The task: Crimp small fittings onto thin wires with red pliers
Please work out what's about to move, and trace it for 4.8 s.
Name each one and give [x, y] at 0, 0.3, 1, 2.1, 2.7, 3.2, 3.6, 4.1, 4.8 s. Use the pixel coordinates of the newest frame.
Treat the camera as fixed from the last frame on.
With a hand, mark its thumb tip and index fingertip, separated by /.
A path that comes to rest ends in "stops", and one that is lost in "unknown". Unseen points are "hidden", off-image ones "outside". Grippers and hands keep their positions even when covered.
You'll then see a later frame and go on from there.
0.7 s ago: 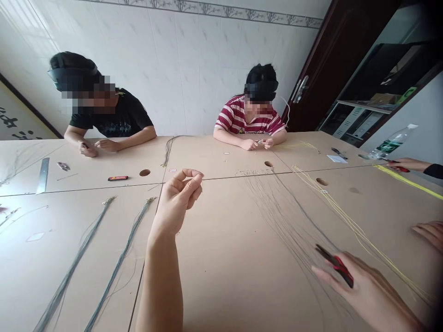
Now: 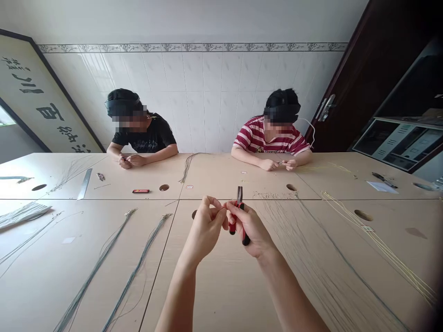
red and black pliers: [239, 210] [246, 208] [256, 218] [257, 218] [263, 212] [257, 216] [264, 213] [271, 208] [272, 212]
thin gray wire: [225, 208] [232, 213] [237, 220] [236, 219] [234, 211] [238, 208] [246, 208] [253, 210] [250, 211]
left hand: [226, 207]/[219, 210] [232, 212]/[226, 216] [229, 209]/[234, 215] [234, 210]/[231, 224] [228, 204]/[228, 217] [234, 208]/[238, 211] [240, 213]/[251, 208] [244, 217]/[257, 214] [248, 211]/[247, 212]
right hand: [228, 202]/[227, 209] [235, 201]/[234, 209] [239, 216]/[244, 228] [240, 218]/[242, 229] [247, 210]/[246, 211] [241, 214]/[238, 213] [249, 211]/[245, 210] [255, 203]/[256, 215] [254, 206]/[253, 218]

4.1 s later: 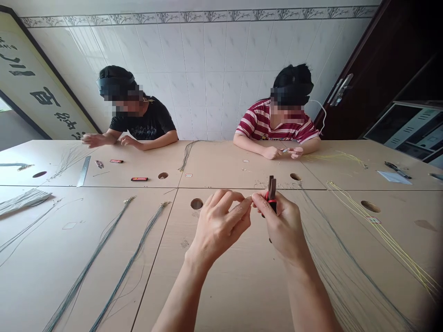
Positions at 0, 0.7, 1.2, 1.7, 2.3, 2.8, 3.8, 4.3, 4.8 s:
red and black pliers: [271, 199] [272, 204] [264, 206] [267, 205] [267, 206] [262, 209] stops
thin gray wire: [251, 201] [248, 202] [241, 205] [242, 204] [243, 206] [240, 208] stops
left hand: [241, 208]/[255, 205] [246, 202]/[245, 203] [236, 206]/[236, 212] [231, 204]/[233, 204] [237, 208]/[241, 214] [235, 205]/[235, 213] stops
right hand: [254, 194]/[255, 206] [253, 196]/[251, 209] [244, 203]/[247, 215] [249, 202]/[252, 215] [249, 204]/[251, 217] [245, 205]/[252, 217] stops

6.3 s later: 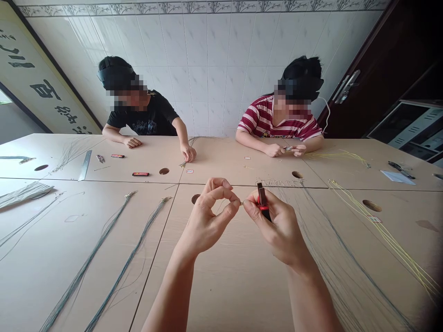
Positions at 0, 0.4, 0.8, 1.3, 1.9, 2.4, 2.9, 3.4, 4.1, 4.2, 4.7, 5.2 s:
left hand: [236, 202]/[238, 208] [235, 202]/[237, 209] [231, 196]/[229, 206] [240, 202]/[242, 199] [243, 202]/[243, 206] [235, 200]/[235, 210] [234, 200]/[234, 210] [233, 201]/[233, 210] [234, 200]/[234, 210] [235, 201]/[236, 210] [238, 204]/[246, 195] [242, 203]/[245, 206]

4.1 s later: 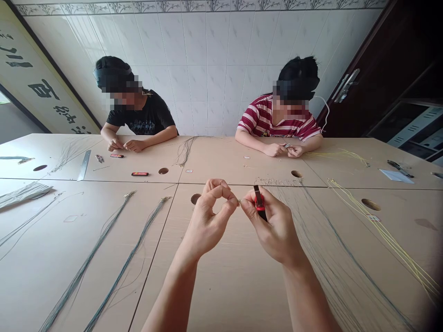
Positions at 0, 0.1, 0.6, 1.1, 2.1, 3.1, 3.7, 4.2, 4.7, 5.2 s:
red and black pliers: [260, 206] [260, 205] [266, 202] [266, 202] [264, 201] [273, 197] [267, 200] stops
thin gray wire: [239, 203] [240, 202] [242, 199] [244, 201] [241, 196] [246, 195] [244, 198] stops
left hand: [232, 199]/[233, 209] [234, 200]/[234, 209] [236, 204]/[245, 194] [241, 202]/[244, 205] [236, 196]/[237, 200] [238, 197]/[241, 204] [240, 199]/[243, 198] [240, 199]/[242, 203] [241, 202]/[239, 208] [238, 197]/[239, 202]
right hand: [243, 201]/[250, 212] [243, 201]/[250, 213] [248, 199]/[253, 211] [247, 199]/[252, 212] [245, 198]/[249, 209] [255, 192]/[252, 200] [247, 197]/[249, 207] [249, 200]/[251, 211] stops

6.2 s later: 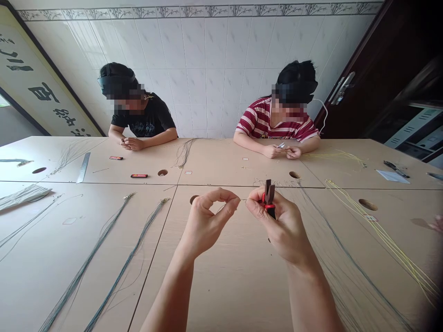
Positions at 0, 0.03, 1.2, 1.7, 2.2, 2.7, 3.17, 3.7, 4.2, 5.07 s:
red and black pliers: [269, 204] [269, 204] [262, 202] [259, 204] [265, 203] [270, 207] [261, 202] [261, 202] [263, 201] [278, 207]
thin gray wire: [243, 200] [243, 200] [238, 197] [238, 200] [242, 200] [242, 196] [239, 198] [241, 200] [236, 203] [227, 191]
left hand: [238, 200]/[237, 208] [237, 200]/[237, 207] [235, 195]/[235, 203] [236, 195]/[236, 203] [239, 199]/[238, 207] [235, 196]/[234, 206] [236, 197]/[235, 207] [239, 197]/[240, 202] [235, 234]/[230, 251] [182, 161]/[202, 160]
right hand: [249, 200]/[254, 212] [248, 200]/[253, 212] [241, 200]/[241, 207] [241, 201]/[243, 213] [246, 199]/[248, 210] [250, 200]/[254, 210] [243, 200]/[243, 205] [243, 199]/[245, 207] [244, 197]/[250, 207] [255, 202]/[258, 212]

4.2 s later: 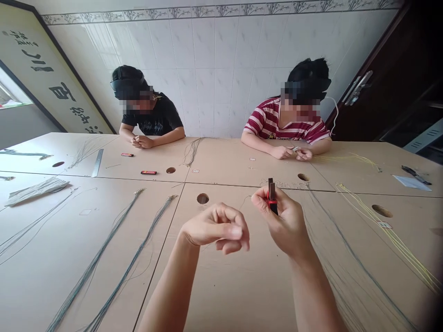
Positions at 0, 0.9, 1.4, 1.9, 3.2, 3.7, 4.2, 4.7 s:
red and black pliers: [272, 200] [288, 206] [275, 192] [254, 208] [263, 207] [264, 205] [255, 217] [263, 220]
thin gray wire: [246, 200] [236, 189] [235, 238] [212, 211] [235, 221] [234, 220] [218, 205] [241, 208]
left hand: [245, 229]/[239, 246] [192, 159]/[211, 159] [241, 245]/[269, 306] [105, 237]/[131, 276] [268, 264]/outside [237, 247]/[262, 321] [176, 180]/[192, 172] [227, 192]/[243, 205]
right hand: [253, 195]/[258, 205] [265, 200]/[267, 210] [256, 188]/[259, 197] [239, 205]/[244, 214] [248, 201]/[250, 208] [248, 201]/[251, 208] [240, 210]/[243, 217] [246, 211]/[249, 217]

